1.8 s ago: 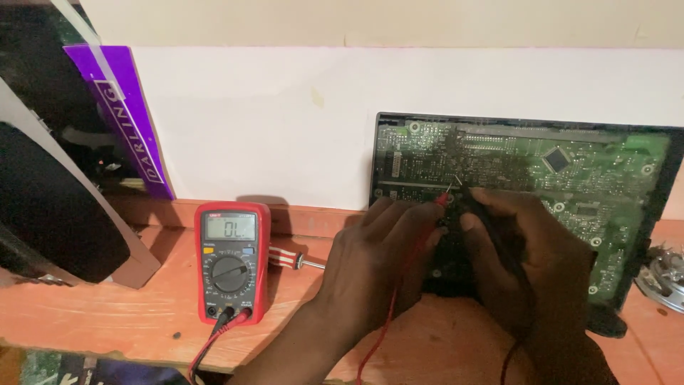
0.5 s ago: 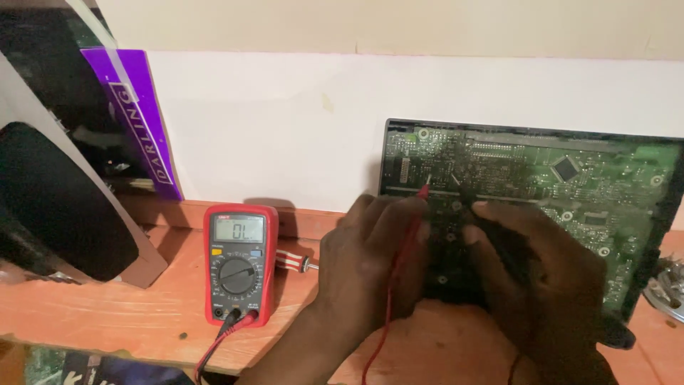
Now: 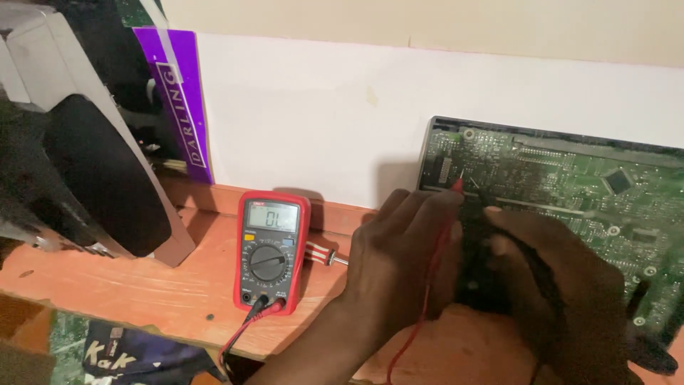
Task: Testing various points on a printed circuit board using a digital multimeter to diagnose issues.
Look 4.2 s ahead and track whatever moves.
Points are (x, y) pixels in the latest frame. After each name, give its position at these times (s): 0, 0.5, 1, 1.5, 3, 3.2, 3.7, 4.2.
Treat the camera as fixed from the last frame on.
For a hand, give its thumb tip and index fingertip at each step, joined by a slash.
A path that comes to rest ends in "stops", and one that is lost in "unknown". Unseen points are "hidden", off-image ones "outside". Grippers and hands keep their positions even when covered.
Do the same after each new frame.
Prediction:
left hand: (449, 227)/(457, 208) (445, 236)/(453, 205) (447, 228)/(453, 205) (454, 232)/(454, 212) (459, 234)/(457, 224) (453, 237)/(455, 225) (454, 238)/(459, 220) (454, 237)/(458, 219)

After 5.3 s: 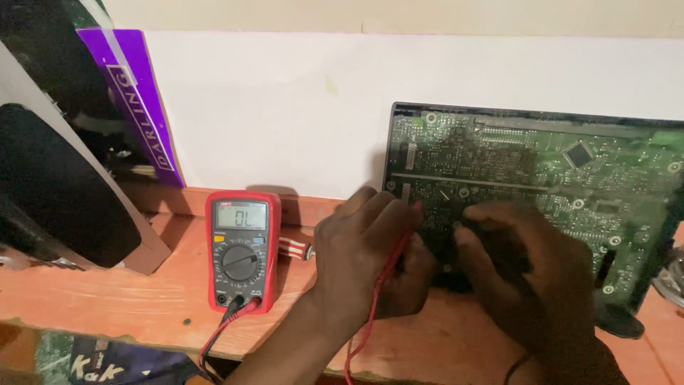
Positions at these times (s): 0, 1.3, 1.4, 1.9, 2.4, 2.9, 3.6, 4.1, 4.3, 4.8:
red multimeter probe: (402, 244) (405, 253) (404, 253) (403, 255) (404, 259) (402, 260) (394, 238) stops
black multimeter probe: (487, 241) (479, 244) (478, 243) (473, 244) (472, 245) (472, 244) (468, 251) stops
left hand: (401, 241)/(409, 232) (403, 245)/(407, 244) (403, 246)/(396, 249) (407, 242)/(402, 249) (408, 240)/(397, 251) (410, 243)/(403, 245) (392, 238)/(390, 233) (396, 233)/(406, 225) stops
right hand: (466, 237)/(471, 214) (458, 236)/(464, 217) (458, 237)/(462, 218) (448, 244)/(455, 222) (448, 242)/(454, 225) (450, 242)/(456, 222) (449, 249)/(452, 226) stops

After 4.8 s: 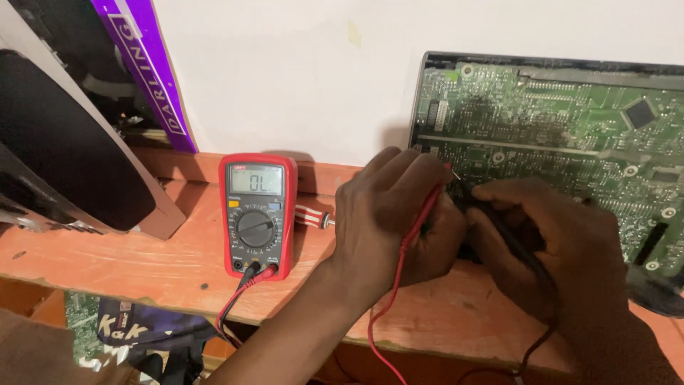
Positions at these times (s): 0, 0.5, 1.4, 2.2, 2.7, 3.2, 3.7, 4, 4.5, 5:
red multimeter probe: (427, 204) (430, 207) (428, 210) (429, 212) (430, 211) (429, 212) (431, 215) (432, 220) (431, 225) (431, 231)
black multimeter probe: (498, 224) (498, 225) (497, 231) (497, 230) (495, 231) (492, 233) (493, 232) (515, 219) (504, 220) (502, 219)
left hand: (426, 197)/(435, 190) (429, 202)/(435, 196) (430, 206)/(430, 201) (430, 207)/(433, 202) (427, 209)/(432, 207) (425, 207)/(429, 212) (433, 207)/(432, 210) (430, 214)/(435, 212) (432, 216)/(427, 222) (436, 216)/(425, 225)
right hand: (475, 221)/(479, 198) (473, 223)/(477, 202) (471, 231)/(473, 208) (473, 228)/(476, 202) (471, 232)/(475, 205) (468, 231)/(471, 211) (467, 230)/(471, 206) (496, 213)/(497, 187) (482, 220)/(482, 188) (480, 219)/(477, 188)

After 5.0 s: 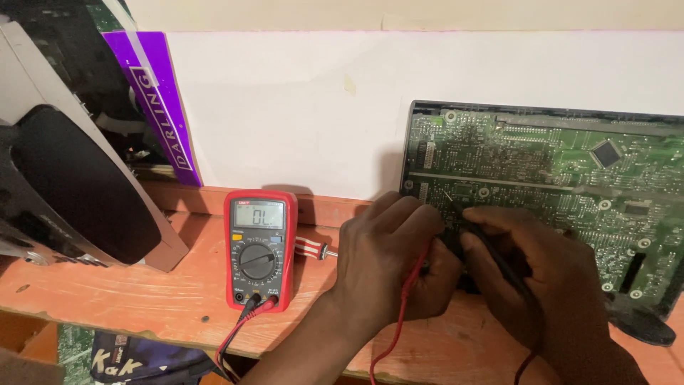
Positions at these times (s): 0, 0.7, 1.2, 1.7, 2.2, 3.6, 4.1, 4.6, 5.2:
left hand: (426, 242)/(416, 251) (428, 241)/(417, 255) (429, 241)/(416, 253) (428, 243)/(420, 254) (431, 245)/(418, 255) (412, 243)/(405, 243) (416, 243)/(408, 250) (415, 240)/(409, 250) (421, 239)/(408, 251)
right hand: (469, 245)/(465, 216) (468, 247)/(465, 222) (458, 255)/(460, 226) (460, 250)/(460, 223) (461, 249)/(461, 223) (463, 245)/(463, 214) (462, 245)/(459, 215) (462, 244)/(459, 214) (458, 250)/(455, 220)

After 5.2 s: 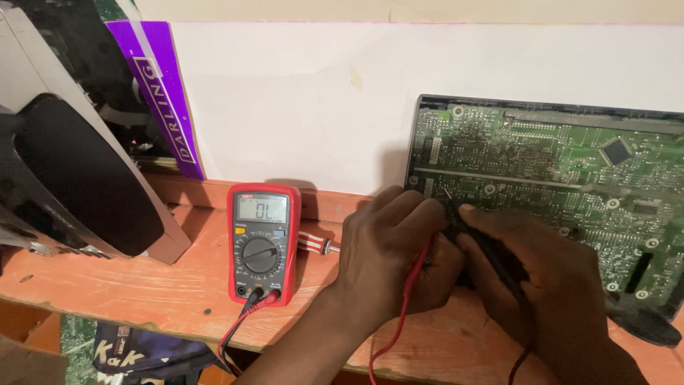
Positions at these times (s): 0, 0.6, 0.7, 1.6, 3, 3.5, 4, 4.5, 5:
right hand: (465, 246)/(462, 216) (461, 255)/(459, 216) (459, 255)/(457, 219) (455, 256)/(456, 219) (469, 244)/(471, 208) stops

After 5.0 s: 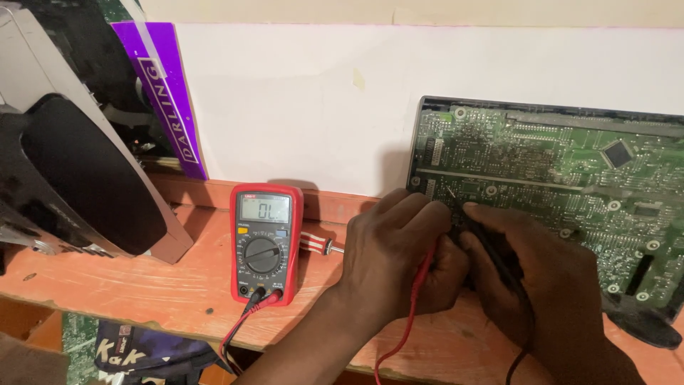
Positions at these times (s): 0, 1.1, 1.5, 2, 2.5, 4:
black multimeter probe: (484, 241) (486, 240) (485, 239) (492, 237) (488, 239) (568, 254)
left hand: (435, 238)/(423, 247) (433, 238)/(420, 248) (435, 239)/(423, 247) (439, 236)/(423, 249) (436, 238)/(424, 246) (435, 242)/(440, 246)
right hand: (468, 244)/(470, 210) (470, 244)/(472, 210) (470, 244)/(472, 210) (474, 243)/(477, 208) (474, 244)/(475, 210) (551, 258)/(558, 232)

